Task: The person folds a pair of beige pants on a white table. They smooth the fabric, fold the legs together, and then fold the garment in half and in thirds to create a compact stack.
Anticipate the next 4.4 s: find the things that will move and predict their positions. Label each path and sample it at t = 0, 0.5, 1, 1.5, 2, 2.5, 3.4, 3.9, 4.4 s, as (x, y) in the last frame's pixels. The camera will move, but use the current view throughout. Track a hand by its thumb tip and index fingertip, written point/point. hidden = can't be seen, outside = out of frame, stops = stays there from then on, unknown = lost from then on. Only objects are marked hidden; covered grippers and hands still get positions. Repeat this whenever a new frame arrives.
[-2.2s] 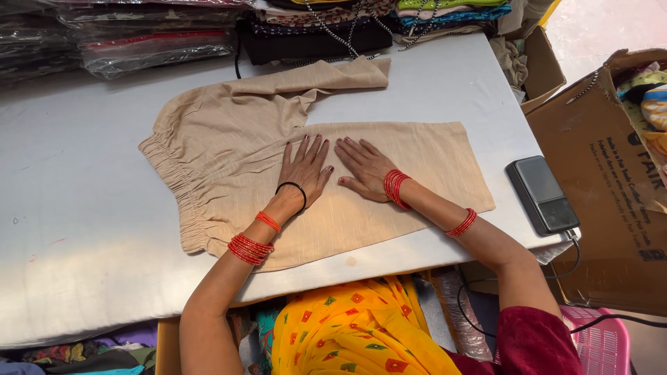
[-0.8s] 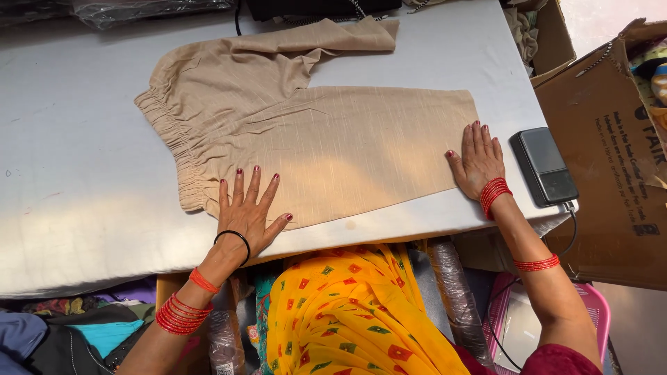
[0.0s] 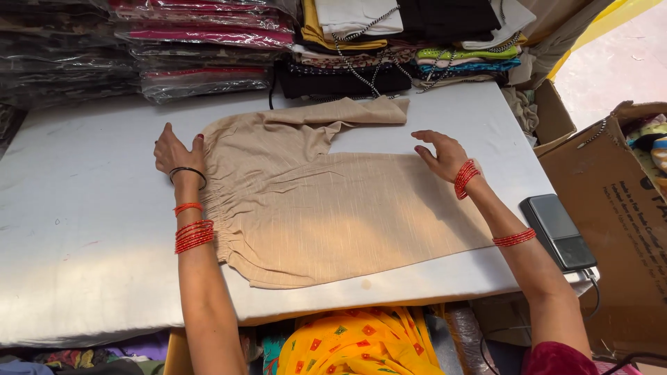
beige pants: (328, 198) (337, 189) (331, 184) (339, 185) (351, 204) (354, 212) stops
left hand: (203, 141)/(172, 128) (215, 140)/(209, 142) (210, 136)/(203, 134) (201, 174)/(197, 170) (224, 254)/(224, 248) (225, 264)/(225, 260) (224, 275)/(226, 268) (315, 159)/(297, 169) (319, 157)/(311, 155)
right hand: (418, 150)/(417, 137) (356, 98)/(356, 85) (374, 112)/(374, 96) (450, 63)/(449, 59) (486, 199)/(480, 189) (495, 236)/(483, 223) (512, 246)/(486, 231) (430, 162)/(434, 147) (426, 170)/(441, 156)

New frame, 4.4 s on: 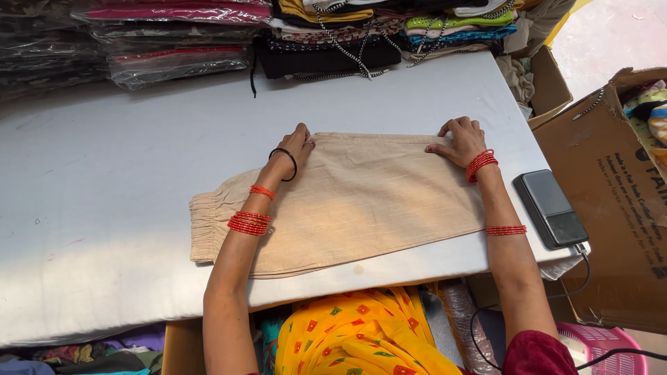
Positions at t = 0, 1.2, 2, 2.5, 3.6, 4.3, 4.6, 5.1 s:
beige pants: (349, 200) (350, 194) (350, 193) (349, 196) (345, 192) (337, 154) (330, 58) (329, 158)
left hand: (314, 142)/(305, 140) (358, 205)/(355, 176) (301, 201)/(281, 189) (273, 171)/(272, 150) (242, 192)/(223, 171) (208, 148)/(201, 143) (144, 93)/(148, 85) (223, 212)/(226, 210)
right hand: (426, 151)/(442, 136) (359, 177)/(358, 146) (429, 147)/(447, 119) (387, 206)/(392, 172) (426, 146)/(435, 127) (444, 104)/(449, 91) (481, 46)/(491, 41) (455, 169)/(452, 163)

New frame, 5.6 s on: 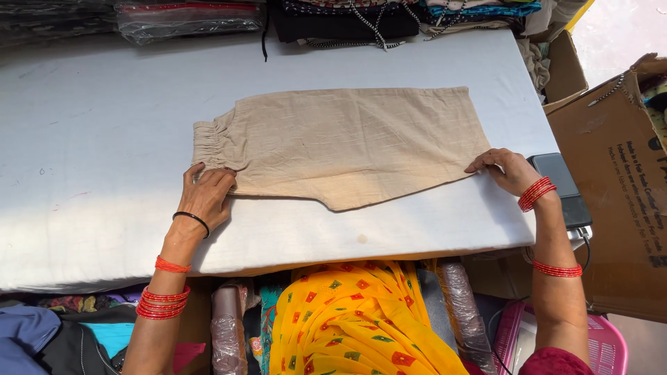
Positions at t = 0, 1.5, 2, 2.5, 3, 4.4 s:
left hand: (224, 189)/(231, 183) (266, 117)/(253, 96) (281, 123)/(275, 98) (277, 126)/(283, 117) (242, 104)/(253, 95) (300, 135)/(286, 110)
right hand: (488, 172)/(470, 169) (441, 102)/(462, 81) (398, 118)/(415, 79) (290, 228)/(267, 199) (282, 178)/(260, 151) (422, 89)/(433, 68)

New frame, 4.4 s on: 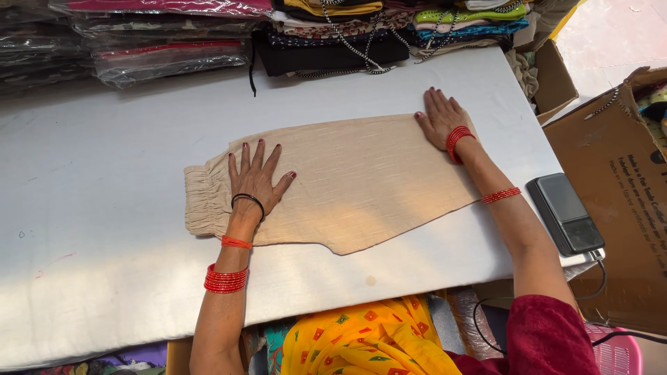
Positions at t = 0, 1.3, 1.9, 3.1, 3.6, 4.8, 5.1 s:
left hand: (295, 174)/(278, 148) (296, 173)/(278, 147) (297, 171)/(279, 145) (296, 173)/(279, 146) (296, 173)/(279, 146) (293, 171)/(275, 145) (295, 176)/(287, 160)
right hand: (416, 116)/(425, 93) (390, 127)/(391, 128) (471, 98)/(494, 79) (313, 165)/(320, 131) (421, 123)/(433, 98) (455, 152)/(472, 128) (460, 146)/(477, 125)

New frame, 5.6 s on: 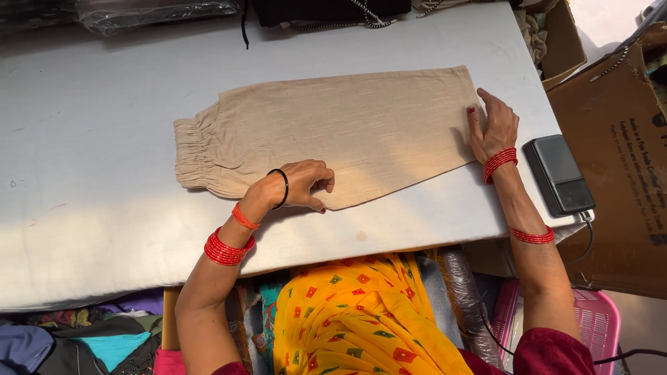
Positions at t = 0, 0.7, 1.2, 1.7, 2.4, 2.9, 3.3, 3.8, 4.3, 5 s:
left hand: (322, 212)/(320, 191) (309, 155)/(311, 149) (311, 150)/(302, 143) (355, 172)/(358, 140) (334, 176)/(329, 141) (306, 191)/(287, 154) (323, 164)/(301, 135) (318, 146)/(315, 121) (308, 145)/(303, 122) (306, 146)/(302, 125)
right hand: (470, 108)/(478, 91) (434, 154)/(441, 130) (456, 126)/(469, 120) (389, 153)/(389, 120) (452, 108)/(461, 80) (451, 110)/(461, 82) (447, 111)/(459, 83) (448, 112)/(459, 86) (355, 144)/(350, 138) (323, 150)/(322, 147)

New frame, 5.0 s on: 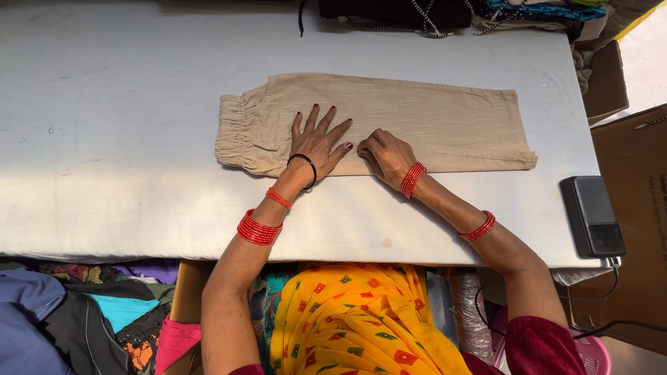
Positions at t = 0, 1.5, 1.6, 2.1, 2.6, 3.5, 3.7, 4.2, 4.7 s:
left hand: (350, 144)/(348, 122) (335, 137)/(344, 124) (336, 137)/(344, 124) (343, 139)/(344, 122) stops
right hand: (365, 151)/(364, 147) (382, 125)/(377, 127) (395, 115)/(391, 118) (362, 122)/(362, 119) (360, 126)/(358, 120) outside (650, 28)/outside (542, 50)/(559, 13) (343, 156)/(347, 119)

